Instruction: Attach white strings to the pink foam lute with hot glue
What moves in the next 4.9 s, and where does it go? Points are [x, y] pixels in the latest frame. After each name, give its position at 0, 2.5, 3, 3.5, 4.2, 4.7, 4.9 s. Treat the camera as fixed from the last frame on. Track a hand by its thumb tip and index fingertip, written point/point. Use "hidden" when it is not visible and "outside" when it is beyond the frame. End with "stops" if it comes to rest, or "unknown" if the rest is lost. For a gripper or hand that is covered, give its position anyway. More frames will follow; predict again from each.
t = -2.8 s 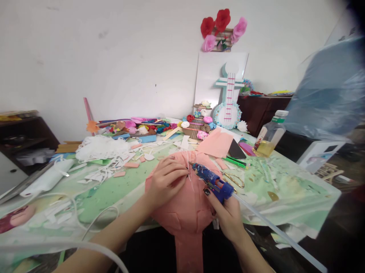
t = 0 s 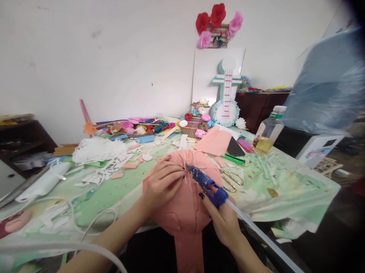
blue hot glue gun: [209, 187] [218, 210] [210, 205] [209, 206] [209, 208] [209, 212] [209, 216]
right hand: [204, 194]/[202, 199] [209, 219]/[205, 218] [203, 214]/[201, 213] [203, 214]/[200, 211] [203, 218]/[200, 216] [202, 222]/[201, 219] [203, 225]/[200, 221]

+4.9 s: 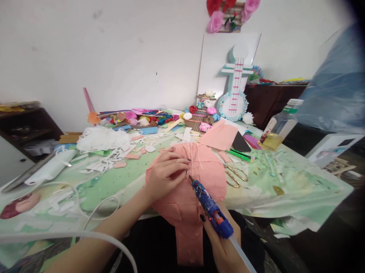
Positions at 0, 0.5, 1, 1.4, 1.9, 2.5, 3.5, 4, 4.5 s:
blue hot glue gun: [213, 209] [214, 216] [281, 187] [281, 180] [281, 184] stops
left hand: [186, 169]/[191, 171] [186, 169]/[192, 171] [186, 170]/[191, 170] [185, 170]/[191, 170] [188, 169]/[193, 171] [187, 169]/[192, 170] [181, 166]/[188, 163] [187, 163]/[180, 139] [187, 163]/[182, 140]
right hand: [205, 218]/[203, 214] [207, 221]/[202, 213] [260, 196]/[276, 190] [278, 185]/[284, 180] [197, 183]/[198, 185] [196, 173]/[193, 173] [195, 180]/[191, 181] stops

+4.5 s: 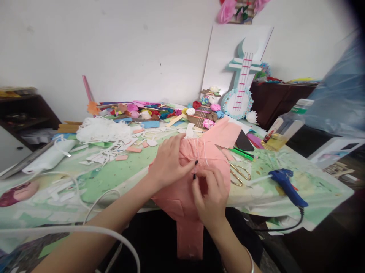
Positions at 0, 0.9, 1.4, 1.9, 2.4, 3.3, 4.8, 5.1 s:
left hand: [193, 159]/[188, 136] [192, 160]/[188, 137] [190, 166]/[187, 136] [190, 169]/[188, 137] [187, 176]/[194, 157] [178, 189]/[199, 175] [189, 176]/[197, 166] [191, 173]/[197, 166]

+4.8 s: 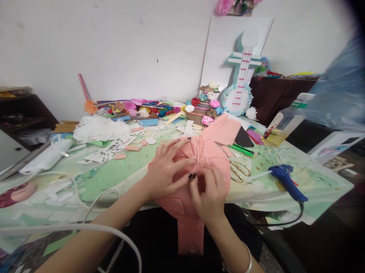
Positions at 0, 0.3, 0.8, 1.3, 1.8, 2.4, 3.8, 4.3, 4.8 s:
pink foam lute: [189, 180] [189, 180] [190, 182] [190, 182] [189, 182] [189, 182] [191, 182] [191, 182] [199, 144]
left hand: [188, 174]/[196, 164] [191, 171]/[196, 163] [191, 171]/[195, 164] [191, 172]/[196, 164] [191, 172]/[195, 164] [191, 173]/[195, 165] [173, 154]/[167, 135] [172, 163]/[172, 155] [146, 113]/[151, 114]
right hand: [198, 176]/[195, 179] [199, 176]/[196, 179] [200, 178]/[196, 182] [205, 176]/[201, 173] [204, 177]/[195, 171] [225, 176]/[231, 166] unknown

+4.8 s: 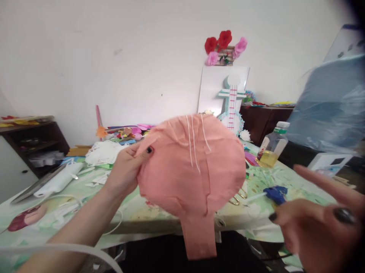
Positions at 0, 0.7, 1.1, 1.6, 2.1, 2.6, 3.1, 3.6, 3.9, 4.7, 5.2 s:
pink foam lute: [192, 168] [184, 153] [181, 142] [178, 151] [179, 157] [176, 157] [174, 155] [172, 150] [170, 148] [169, 148] [173, 152]
left hand: [154, 148]/[156, 146] [159, 155]/[167, 144] [162, 154]/[160, 147] [155, 152]/[154, 151] [157, 147]/[159, 152] [162, 151]/[161, 152] [161, 150]/[159, 152] [159, 149]/[157, 151] [156, 150]/[155, 150] [155, 149]/[155, 149] [159, 149]/[159, 152]
right hand: [321, 200]/[301, 167] [209, 156]/[210, 144] [198, 148]/[201, 139] [195, 151]/[198, 144] [195, 152]/[198, 146] [189, 157]/[189, 157] [188, 158]/[188, 161] [190, 156]/[188, 156] [190, 157]/[188, 154] [194, 151]/[194, 152] [202, 146]/[200, 148]

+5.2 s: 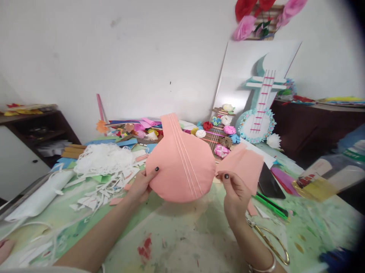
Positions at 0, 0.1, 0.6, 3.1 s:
pink foam lute: [180, 165] [182, 167] [188, 181] outside
left hand: [160, 167]/[161, 167] [162, 169]/[163, 167] [163, 174]/[165, 171] [152, 170]/[147, 169]
right hand: [225, 174]/[219, 174] [225, 171]/[224, 167] [216, 171]/[215, 168] unknown

